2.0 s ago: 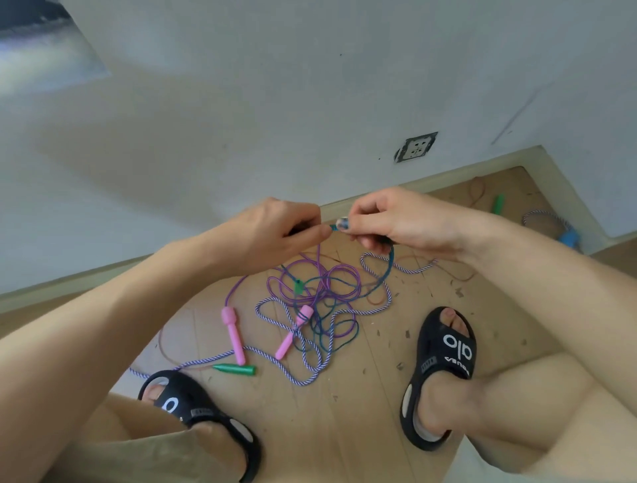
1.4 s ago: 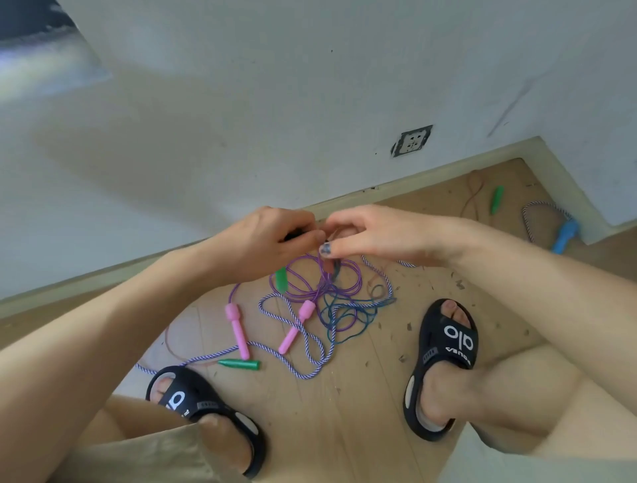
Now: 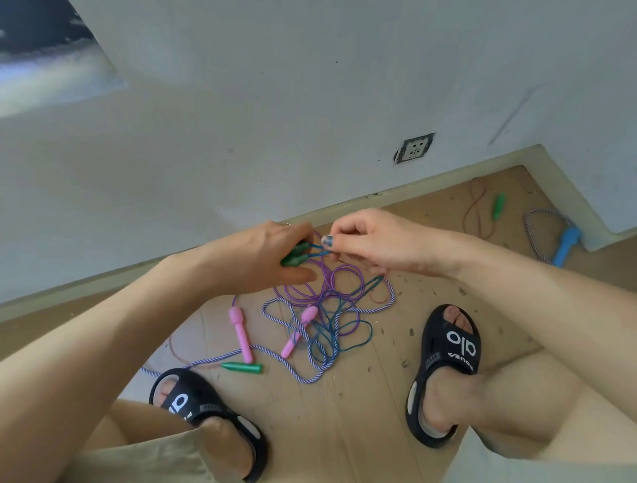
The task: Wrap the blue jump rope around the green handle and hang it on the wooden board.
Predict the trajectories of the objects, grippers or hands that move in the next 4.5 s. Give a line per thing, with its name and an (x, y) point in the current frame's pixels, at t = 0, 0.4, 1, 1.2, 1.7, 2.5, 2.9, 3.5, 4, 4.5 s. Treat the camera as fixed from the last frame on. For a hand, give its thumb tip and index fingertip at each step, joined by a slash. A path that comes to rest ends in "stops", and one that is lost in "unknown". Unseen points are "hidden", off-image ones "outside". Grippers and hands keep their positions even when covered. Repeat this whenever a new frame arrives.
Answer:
blue jump rope with green handles: (301, 255) (305, 250) (306, 224) (304, 230) (303, 232) (300, 221) (276, 201) (311, 244) (355, 300) (307, 212)
left hand: (316, 270)/(305, 252) (313, 254)/(298, 245) (302, 232)/(280, 228) (300, 237)/(278, 235) (298, 240)/(274, 229) (302, 231)/(282, 237) (286, 215)/(265, 231) (325, 258)/(294, 240) (365, 317)/(325, 287) (325, 216)/(295, 219)
right hand: (324, 239)/(336, 259) (313, 228)/(319, 254) (326, 205)/(326, 220) (327, 212)/(322, 215) (322, 217)/(314, 230) (323, 193)/(325, 208) (332, 206)/(336, 213) (316, 255)/(335, 266) (327, 210)/(346, 220) (326, 223)/(331, 258)

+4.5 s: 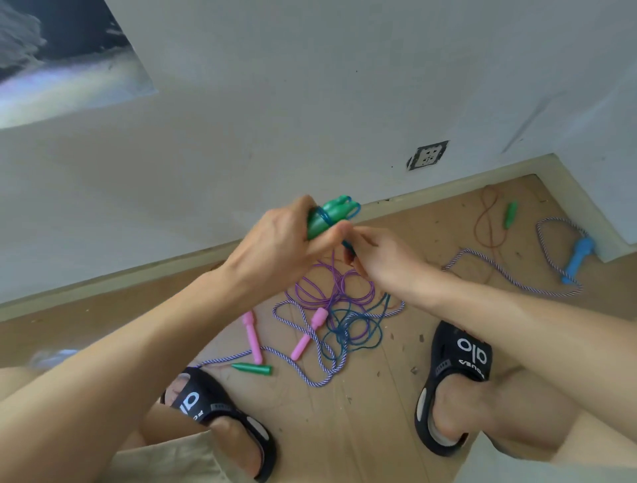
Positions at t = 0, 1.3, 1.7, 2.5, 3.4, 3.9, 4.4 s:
blue jump rope with green handles: (326, 216) (351, 256) (351, 255) (296, 225) (340, 268) (337, 268) (349, 289)
left hand: (346, 220)/(315, 223) (366, 271)/(333, 253) (368, 277)/(335, 242) (276, 241)/(273, 239) (338, 281)/(321, 250) (317, 270)/(308, 254) (301, 294)/(298, 286)
right hand: (343, 227)/(348, 262) (325, 215)/(361, 235) (327, 214)/(342, 242) (312, 268)/(334, 291) (315, 229)/(331, 261) (318, 221)/(344, 248) (303, 234)/(353, 243)

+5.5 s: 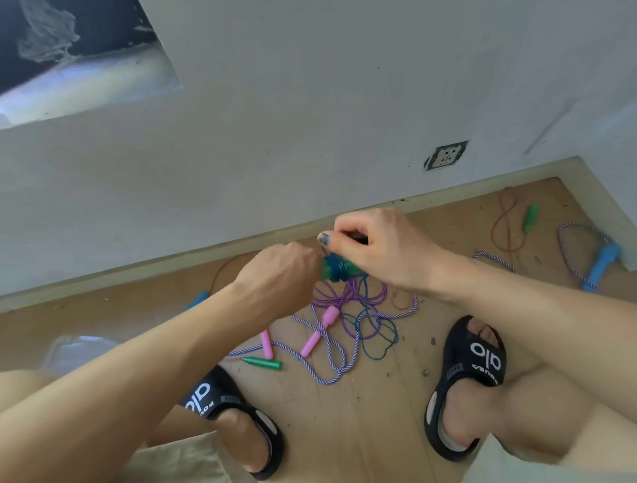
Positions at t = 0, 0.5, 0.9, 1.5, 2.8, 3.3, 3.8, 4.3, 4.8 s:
blue jump rope with green handles: (336, 267) (360, 269) (302, 222) (366, 280) (365, 288) (328, 246) (338, 295) (345, 253) (322, 269)
left hand: (297, 266)/(306, 264) (329, 276)/(334, 266) (284, 246)/(279, 249) (325, 280)/(324, 279) (326, 287)/(329, 278) (311, 263)/(316, 241) (305, 290)/(321, 288) (333, 273)/(344, 263) (299, 281)/(301, 274)
right hand: (323, 233)/(358, 251) (329, 236)/(358, 258) (326, 257)/(331, 287) (323, 230)/(367, 243) (316, 240)/(365, 250) (322, 256)/(352, 285) (318, 217)/(373, 233) (337, 239)/(363, 264) (314, 243)/(368, 258)

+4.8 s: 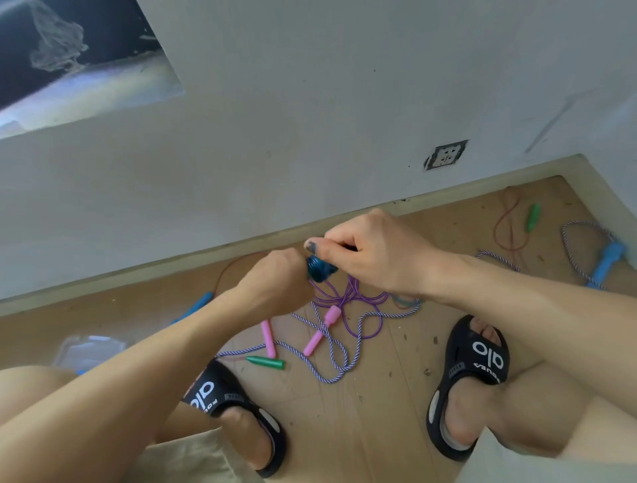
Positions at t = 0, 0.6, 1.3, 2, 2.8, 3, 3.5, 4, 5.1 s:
blue jump rope with green handles: (320, 267) (309, 233) (348, 287) (336, 296) (356, 310) (339, 270) (286, 228) (335, 281) (318, 265)
left hand: (299, 279)/(301, 272) (315, 270)/(302, 261) (324, 295)/(324, 293) (309, 306)/(312, 305) (329, 319)/(329, 313) (334, 313)/(317, 296) (304, 270)/(292, 257) (361, 308)/(314, 301) (316, 231)/(323, 256)
right hand: (312, 240)/(364, 255) (337, 232)/(370, 261) (319, 230)/(368, 239) (318, 168)/(366, 197) (324, 207)/(366, 226) (326, 237)/(358, 253) (313, 244)/(353, 262) (318, 242)/(353, 257) (325, 227)/(338, 253)

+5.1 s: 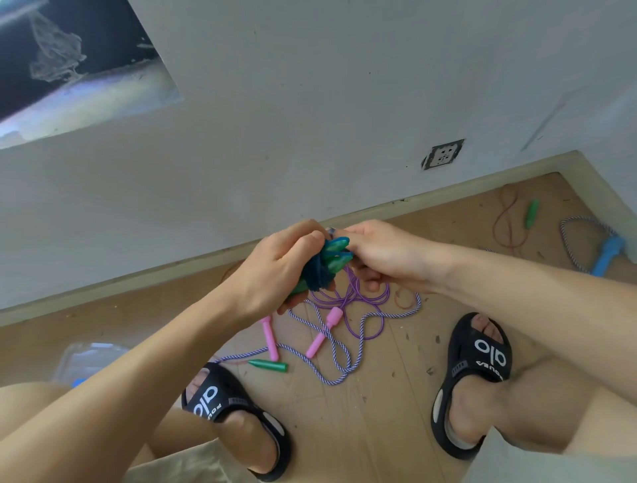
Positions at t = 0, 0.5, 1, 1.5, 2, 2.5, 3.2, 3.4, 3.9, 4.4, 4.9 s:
blue jump rope with green handles: (318, 267) (313, 262) (313, 261) (319, 268) (324, 275) (327, 275) (315, 279) (314, 281) (314, 280) (312, 283) (312, 286)
left hand: (316, 233)/(323, 257) (308, 231)/(319, 254) (306, 230)/(324, 246) (315, 233)/(339, 236) (320, 243)/(319, 269) (321, 248)/(314, 272) (315, 249)/(316, 275) (315, 251)/(318, 278) (316, 247)/(318, 275) (316, 249)/(315, 280) (316, 255)/(317, 284)
right hand: (324, 228)/(338, 254) (333, 229)/(334, 236) (343, 240)/(347, 229) (350, 223)/(355, 212) (333, 245)/(341, 235) (340, 252)/(338, 238) (338, 253)/(335, 256) (334, 254)/(334, 255) (337, 248)/(327, 251) (341, 260)/(323, 248) (334, 267)/(327, 261)

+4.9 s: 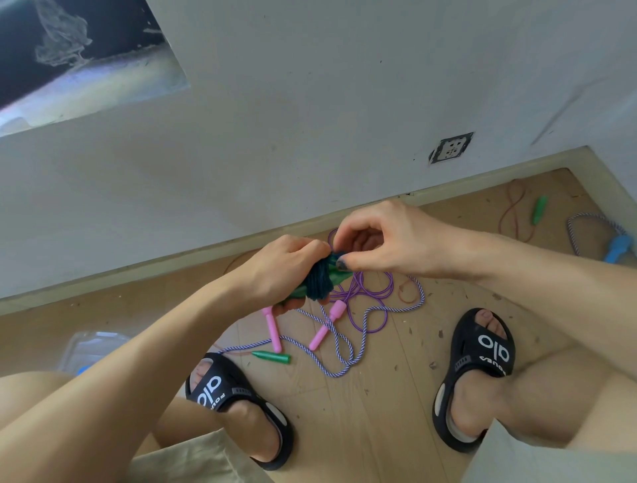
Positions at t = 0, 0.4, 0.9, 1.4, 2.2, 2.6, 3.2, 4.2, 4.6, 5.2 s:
blue jump rope with green handles: (320, 278) (318, 275) (315, 266) (315, 264) (325, 250) (345, 243) (418, 68) hidden hidden hidden
left hand: (324, 247)/(324, 276) (324, 245)/(323, 272) (321, 237)/(328, 269) (319, 238)/(326, 262) (328, 216)/(331, 249) (344, 204)/(359, 228) outside unknown
right hand: (342, 259)/(336, 253) (342, 247)/(338, 250) (350, 240)/(347, 242) (339, 218)/(337, 234) (340, 194)/(349, 199) (345, 190)/(343, 189) outside unknown

